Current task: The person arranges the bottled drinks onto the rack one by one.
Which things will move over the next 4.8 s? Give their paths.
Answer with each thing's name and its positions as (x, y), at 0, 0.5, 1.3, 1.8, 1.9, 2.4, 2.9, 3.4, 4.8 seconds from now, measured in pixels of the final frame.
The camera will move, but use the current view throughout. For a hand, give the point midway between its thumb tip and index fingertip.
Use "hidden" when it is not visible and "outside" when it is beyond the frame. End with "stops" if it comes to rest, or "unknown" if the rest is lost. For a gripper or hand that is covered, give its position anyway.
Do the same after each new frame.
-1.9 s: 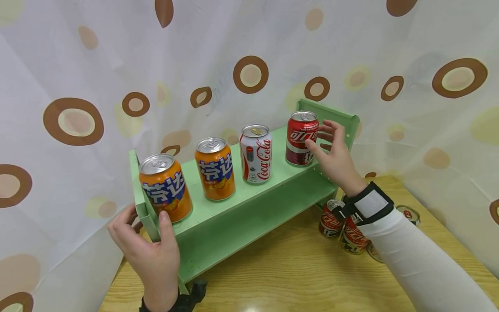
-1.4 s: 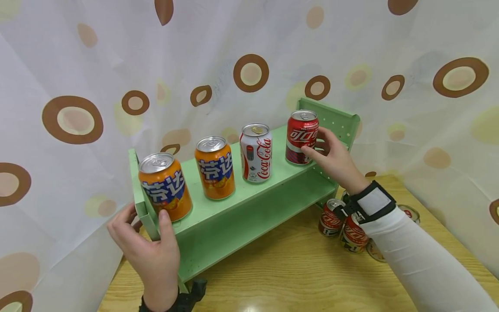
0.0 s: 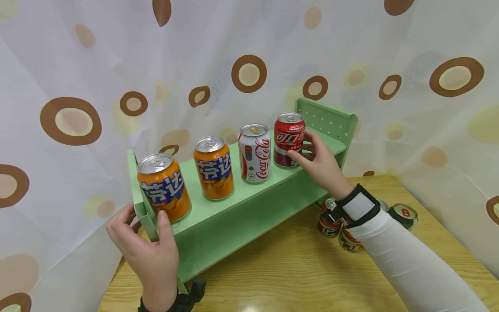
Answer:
green and cream kvass can: (376, 243) (376, 243) (376, 243) (376, 243) (376, 243) (376, 243) (380, 235) (382, 235) (387, 221)
right hand: (298, 141) (319, 140) (372, 166) (384, 193) (385, 198) (388, 217) (387, 221) (384, 228) (390, 220)

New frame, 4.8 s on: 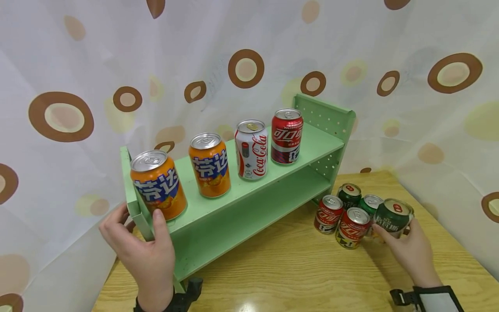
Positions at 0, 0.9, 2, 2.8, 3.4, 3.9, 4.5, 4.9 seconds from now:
green and cream kvass can: (388, 221) (385, 175) (360, 117) (329, 117) (316, 125) stops
right hand: (387, 217) (382, 177) (356, 120) (328, 122) (317, 129) stops

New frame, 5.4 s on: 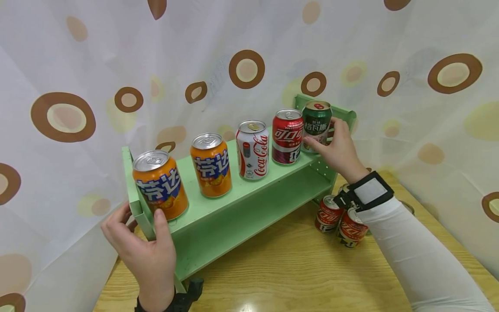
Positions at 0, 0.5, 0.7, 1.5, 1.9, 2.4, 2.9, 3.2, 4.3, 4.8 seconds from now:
right hand: (319, 130) (321, 130) (323, 130) (320, 131) (321, 129) (331, 131) (358, 161) (366, 184) (355, 216) (356, 217)

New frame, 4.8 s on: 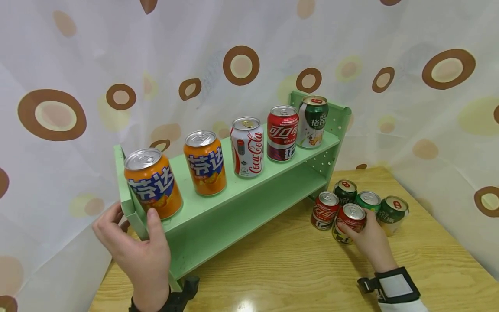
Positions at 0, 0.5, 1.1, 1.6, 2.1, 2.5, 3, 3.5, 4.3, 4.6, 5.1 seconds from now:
red Coca-Cola can with yellow band: (349, 224) (349, 224) (349, 224) (361, 217) (345, 198) (317, 190) (296, 193) (285, 195) (276, 193) (273, 191) (272, 189)
right hand: (351, 213) (352, 213) (353, 214) (365, 207) (347, 186) (319, 180) (300, 182) (290, 184) (280, 182) (277, 179) (274, 176)

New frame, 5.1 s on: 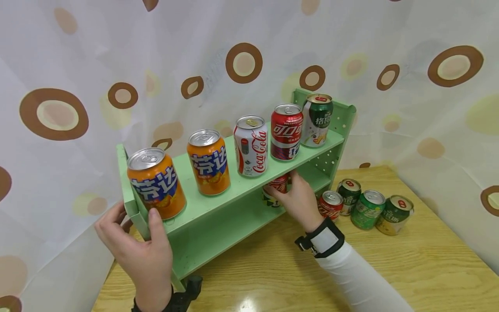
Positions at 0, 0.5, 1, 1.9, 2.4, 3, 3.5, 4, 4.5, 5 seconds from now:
right hand: (278, 176) (281, 181) (282, 181) (281, 183) stops

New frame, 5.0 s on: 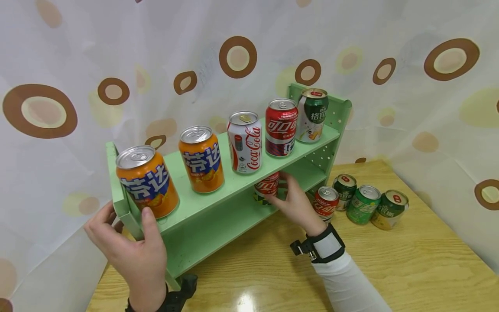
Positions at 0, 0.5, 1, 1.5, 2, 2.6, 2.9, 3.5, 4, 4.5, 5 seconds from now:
red Coca-Cola can with yellow band: (266, 188) (266, 188) (262, 191) (251, 197) (242, 201) (227, 210) (218, 215) (204, 224) (195, 229) (185, 234) (182, 235)
right hand: (277, 182) (277, 183) (272, 185) (262, 190) (253, 195) (238, 204) (230, 208) (217, 216) (208, 219) (198, 223) (195, 224)

